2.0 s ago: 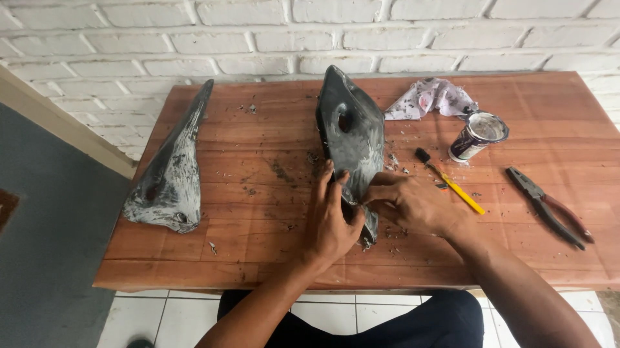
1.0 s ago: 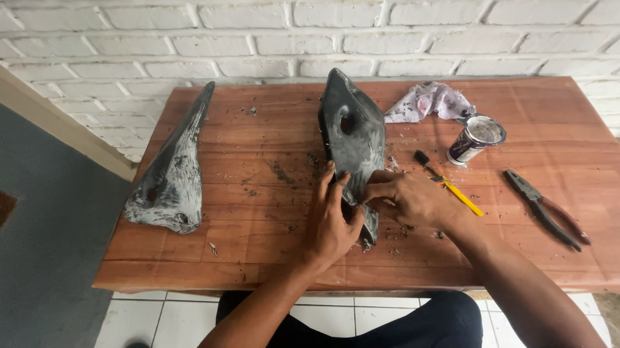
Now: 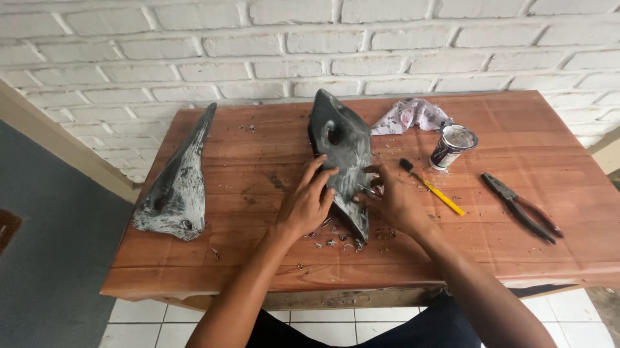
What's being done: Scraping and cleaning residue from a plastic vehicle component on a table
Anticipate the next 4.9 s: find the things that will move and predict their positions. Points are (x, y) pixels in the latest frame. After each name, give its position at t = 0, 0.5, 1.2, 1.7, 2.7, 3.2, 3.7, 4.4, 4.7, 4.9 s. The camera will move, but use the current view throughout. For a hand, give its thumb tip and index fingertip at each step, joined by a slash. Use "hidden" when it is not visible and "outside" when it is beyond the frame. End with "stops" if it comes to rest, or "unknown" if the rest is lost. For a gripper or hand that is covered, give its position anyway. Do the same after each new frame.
black plastic vehicle panel with holes: (342, 161) (342, 166) (337, 167) (317, 171) (335, 162) stops
thin metal scraper blade: (373, 191) (385, 183) (385, 182) (385, 208) (418, 201) (420, 197) (417, 193) (416, 189) (415, 189) (416, 195)
left hand: (331, 190)/(339, 171) (352, 213)/(346, 186) (350, 208)/(347, 171) (338, 222)/(340, 178) (374, 214)/(370, 171) stops
right hand: (354, 197)/(366, 171) (371, 193)/(366, 172) (373, 186)/(372, 177) (380, 211)/(364, 196) (396, 210)/(389, 205) (396, 205)/(391, 206) (391, 203)/(383, 203) (392, 200)/(384, 203) (389, 198)/(377, 199) (394, 203)/(383, 204)

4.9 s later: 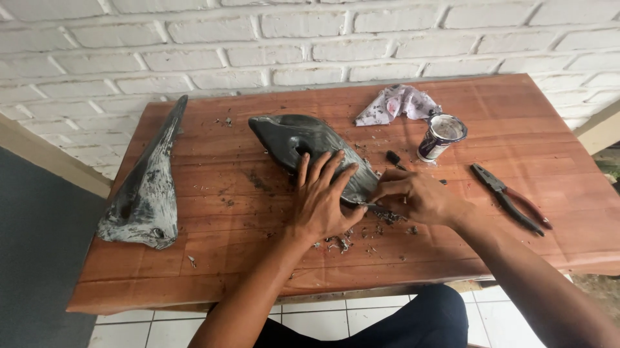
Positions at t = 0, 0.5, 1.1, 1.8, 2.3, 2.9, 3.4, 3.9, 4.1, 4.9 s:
left hand: (362, 209)/(356, 166) (362, 209)/(355, 165) (358, 207)/(356, 166) (357, 203)/(355, 167) (360, 211)/(350, 164) (361, 206)/(347, 163) (357, 210)/(348, 164) (356, 207)/(346, 165) (356, 204)/(348, 165) (354, 219)/(343, 169)
right hand: (380, 201)/(370, 204) (377, 203)/(368, 203) (373, 199)/(363, 204) (368, 203)/(359, 196) (379, 206)/(376, 199) (373, 201)/(366, 193) (374, 205)/(362, 199) (368, 202)/(355, 202) (367, 202)/(357, 202) (382, 186)/(379, 177)

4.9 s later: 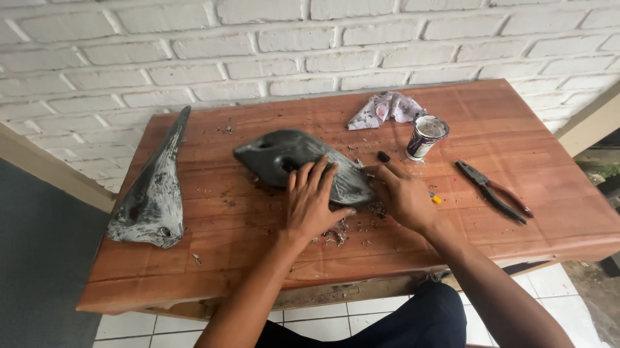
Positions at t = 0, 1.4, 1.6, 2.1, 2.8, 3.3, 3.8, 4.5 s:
black plastic vehicle panel with holes: (307, 169) (299, 176) stops
thin metal scraper blade: (392, 184) (376, 182) (395, 196) (390, 189) (386, 187) (388, 187) (382, 185) (384, 194)
left hand: (348, 213)/(336, 166) (336, 190)/(334, 162) (344, 215)/(337, 164) (347, 217)/(336, 162) (348, 215)/(334, 162) (347, 220)/(332, 162) (347, 217)/(332, 163) (345, 214)/(332, 164)
right hand: (372, 181)/(369, 173) (371, 187)/(367, 184) (373, 203)/(364, 196) (362, 199)/(354, 197) (359, 198)/(350, 196) (365, 208)/(356, 205) (357, 208)/(348, 209) (358, 209)/(345, 205)

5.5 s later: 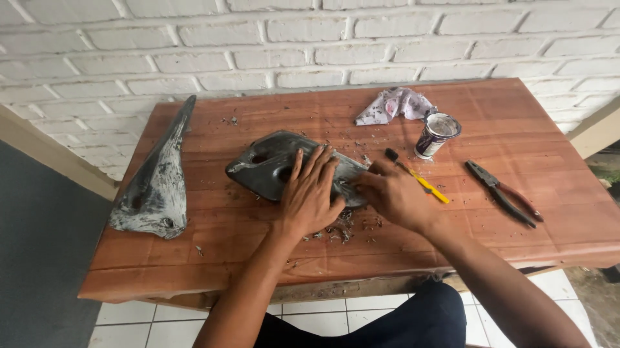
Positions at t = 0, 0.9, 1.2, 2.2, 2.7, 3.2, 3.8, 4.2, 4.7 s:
thin metal scraper blade: (373, 186) (387, 185) (386, 188) (389, 190) (386, 189) (382, 189) (376, 198) (384, 187) (387, 187)
left hand: (339, 198)/(337, 160) (347, 211)/(330, 156) (347, 206)/(331, 156) (347, 211)/(331, 156) (344, 206)/(331, 157) (339, 197)/(331, 157) (337, 190)/(331, 157) (344, 199)/(332, 158) (344, 199)/(331, 159)
right hand: (361, 190)/(355, 183) (362, 205)/(347, 199) (359, 202)/(344, 198) (365, 207)/(354, 201) (358, 202)/(346, 199) (354, 196)/(341, 192) (348, 194)/(346, 191) (359, 188)/(357, 183) (360, 198)/(353, 191)

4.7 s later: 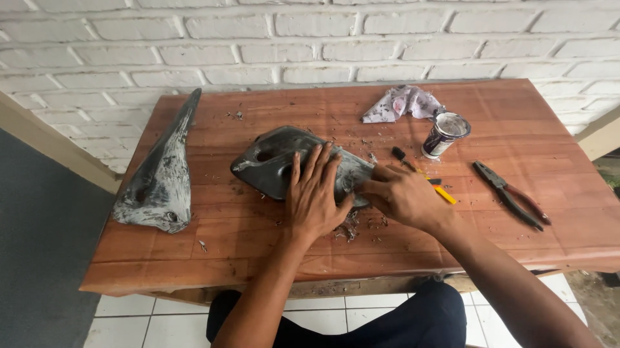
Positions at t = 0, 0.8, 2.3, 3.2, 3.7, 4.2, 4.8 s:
black plastic vehicle panel with holes: (310, 168) (307, 169) (315, 170) (317, 171) (318, 170) (334, 165) (333, 169)
thin metal scraper blade: (395, 187) (392, 180) (387, 168) (391, 160) (391, 164) (402, 193) (367, 150)
left hand: (351, 197)/(340, 156) (351, 192)/(339, 158) (354, 191)/(346, 156) (407, 237)/(401, 223) (338, 214)/(331, 154) (329, 200)/(335, 162) (343, 177)/(286, 136)
right hand: (368, 196)/(360, 189) (363, 190)/(357, 189) (382, 169)/(381, 161) (395, 169)/(394, 166) (391, 169)/(393, 164) (391, 198)/(392, 191) (360, 152)/(358, 148)

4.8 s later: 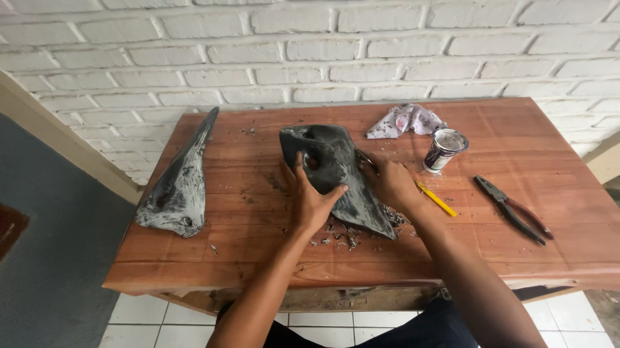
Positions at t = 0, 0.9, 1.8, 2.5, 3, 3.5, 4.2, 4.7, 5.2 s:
black plastic vehicle panel with holes: (336, 179) (343, 181) (346, 188) stops
thin metal scraper blade: (369, 162) (374, 203) (385, 195) (385, 191) (380, 182) (374, 171) (371, 164) (375, 174) (382, 198)
left hand: (345, 186)/(294, 149) (338, 192)/(320, 132) (348, 213)/(323, 165) (351, 209)/(326, 168) (350, 210)/(326, 170) (350, 209)/(326, 169) (351, 211)/(327, 170) (348, 211)/(317, 171) (347, 212)/(318, 174)
right hand: (362, 164)/(361, 161) (367, 215)/(367, 201) (358, 205)/(356, 204) (357, 200)/(356, 198) (352, 191)/(351, 189) (347, 181)/(344, 177) (344, 169)/(341, 165) (350, 180)/(349, 175) (354, 206)/(352, 205)

